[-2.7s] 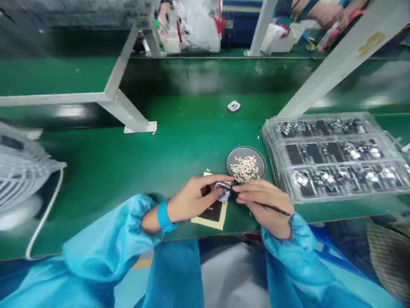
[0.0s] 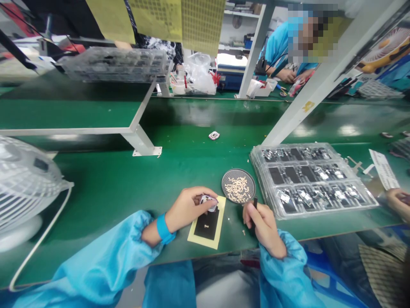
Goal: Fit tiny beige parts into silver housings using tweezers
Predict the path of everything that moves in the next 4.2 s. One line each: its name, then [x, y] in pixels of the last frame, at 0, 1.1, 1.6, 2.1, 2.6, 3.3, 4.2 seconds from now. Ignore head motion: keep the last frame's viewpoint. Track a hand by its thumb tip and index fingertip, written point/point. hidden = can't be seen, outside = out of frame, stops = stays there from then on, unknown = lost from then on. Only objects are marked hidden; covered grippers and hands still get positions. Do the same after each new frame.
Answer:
black tweezers: [254, 214] [262, 220] [295, 199] [269, 199] [243, 182] [233, 186] [235, 185]
silver housing: [209, 203] [205, 195] [216, 193] [213, 184] [215, 184] stops
small screen module with circuit board: [286, 201] [286, 201] [283, 197] [252, 196] [225, 180] [218, 186] [216, 186]
left hand: [217, 201]/[216, 197] [211, 195]/[206, 189] [222, 182]/[223, 185] [219, 188]/[217, 176] [218, 195]/[217, 173] [218, 195]/[216, 176] [218, 193]/[217, 178]
right hand: [248, 205]/[248, 224] [261, 214]/[256, 231] [285, 196]/[290, 198] [256, 193]/[256, 189] [231, 184]/[232, 187] [221, 188]/[224, 195] [220, 188]/[224, 184]

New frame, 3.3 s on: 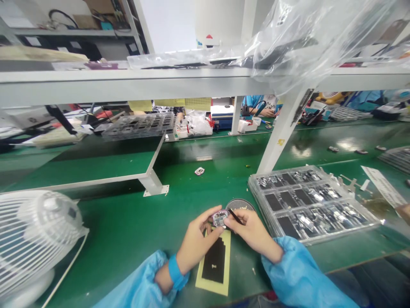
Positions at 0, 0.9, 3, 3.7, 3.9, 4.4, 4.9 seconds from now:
left hand: [222, 227]/[219, 208] [222, 224]/[220, 209] [223, 233]/[223, 215] [223, 235]/[223, 217] [223, 234]/[223, 216] stops
right hand: [224, 219]/[228, 226] [223, 219]/[226, 215] [224, 221]/[228, 213] [223, 224]/[226, 217] [224, 222]/[227, 216] [222, 223]/[222, 213] [223, 223]/[223, 215]

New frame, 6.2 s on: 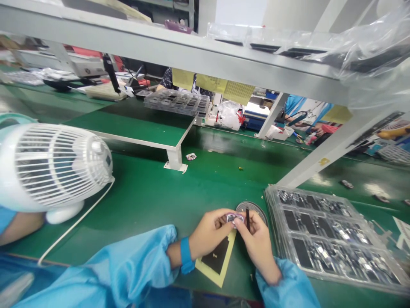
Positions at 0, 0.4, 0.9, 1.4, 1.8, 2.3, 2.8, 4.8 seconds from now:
black tweezers: [248, 220] [246, 213] outside outside outside [243, 298] outside hidden
silver housing: [234, 219] [238, 218] outside outside outside outside [205, 307] [248, 271]
small screen module with circuit board: [234, 218] hidden hidden hidden hidden hidden [205, 305] [243, 271]
left hand: [237, 223]/[241, 216] [235, 228]/[244, 216] outside outside outside outside/[225, 307] outside/[211, 291] [250, 291]/[255, 280]
right hand: [236, 219]/[238, 219] [237, 223]/[238, 216] outside outside outside outside/[230, 302] outside/[210, 304] [271, 280]/[268, 289]

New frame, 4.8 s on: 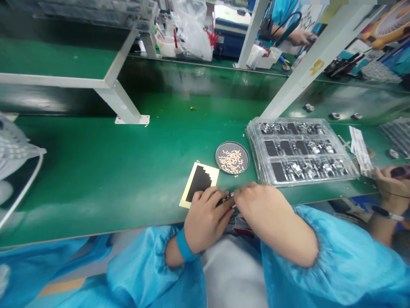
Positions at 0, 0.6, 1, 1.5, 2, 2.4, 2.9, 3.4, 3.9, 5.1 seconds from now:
black tweezers: hidden [259, 197] [263, 205] [251, 211] [277, 213] [279, 209] [262, 197] [262, 197] [264, 196] [272, 193]
right hand: [248, 198]/[246, 205] [255, 201]/[253, 202] [256, 204]/[253, 204] [260, 225]/[255, 221] [296, 223]/[274, 221] [270, 208]/[258, 207] [255, 198]/[250, 199] [254, 197]/[251, 199] [258, 196]/[254, 199] [269, 192]/[261, 199]

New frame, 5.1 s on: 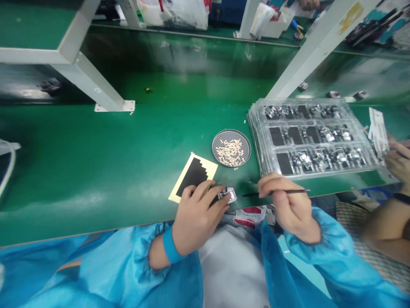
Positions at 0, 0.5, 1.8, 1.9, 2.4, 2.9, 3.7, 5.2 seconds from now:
black tweezers: [277, 192] hidden [272, 182] [266, 186] [248, 191] [248, 194] [240, 166] [240, 185]
silver housing: [227, 195] [226, 201] [229, 200] [233, 203] [255, 260] hidden [204, 189] [128, 67]
small screen module with circuit board: [218, 197] [216, 203] [222, 200] [226, 203] [253, 258] [233, 230] [202, 188] [128, 67]
left hand: [226, 205]/[232, 195] [220, 205]/[231, 198] [222, 206]/[229, 197] [223, 207]/[227, 190] [223, 206]/[227, 196] [225, 195]/[240, 187] [199, 169]/[206, 155] [188, 198]/[193, 180]
right hand: [273, 192]/[264, 199] [238, 195]/[247, 197] [263, 187]/[258, 180] [264, 191]/[262, 184] [238, 192]/[235, 187] [237, 192]/[234, 192] [233, 167]/[229, 169] [228, 185]/[220, 185]

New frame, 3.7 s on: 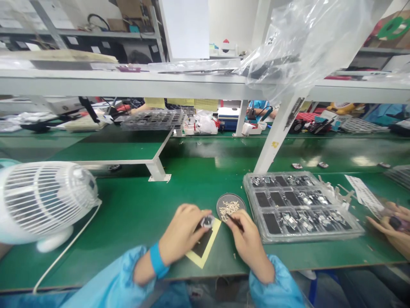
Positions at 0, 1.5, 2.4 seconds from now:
black tweezers: [236, 222] [236, 239] [199, 237]
silver housing: [207, 222] [185, 173] [185, 173]
small screen module with circuit board: [206, 221] [185, 173] [185, 173]
yellow sheet with black stickers: [203, 241] [204, 236] [203, 231]
left hand: [207, 223]/[212, 212] [196, 251]/[202, 234] [196, 247]/[200, 231]
right hand: [231, 222]/[228, 224] [227, 238]/[221, 239] [207, 245]/[205, 240]

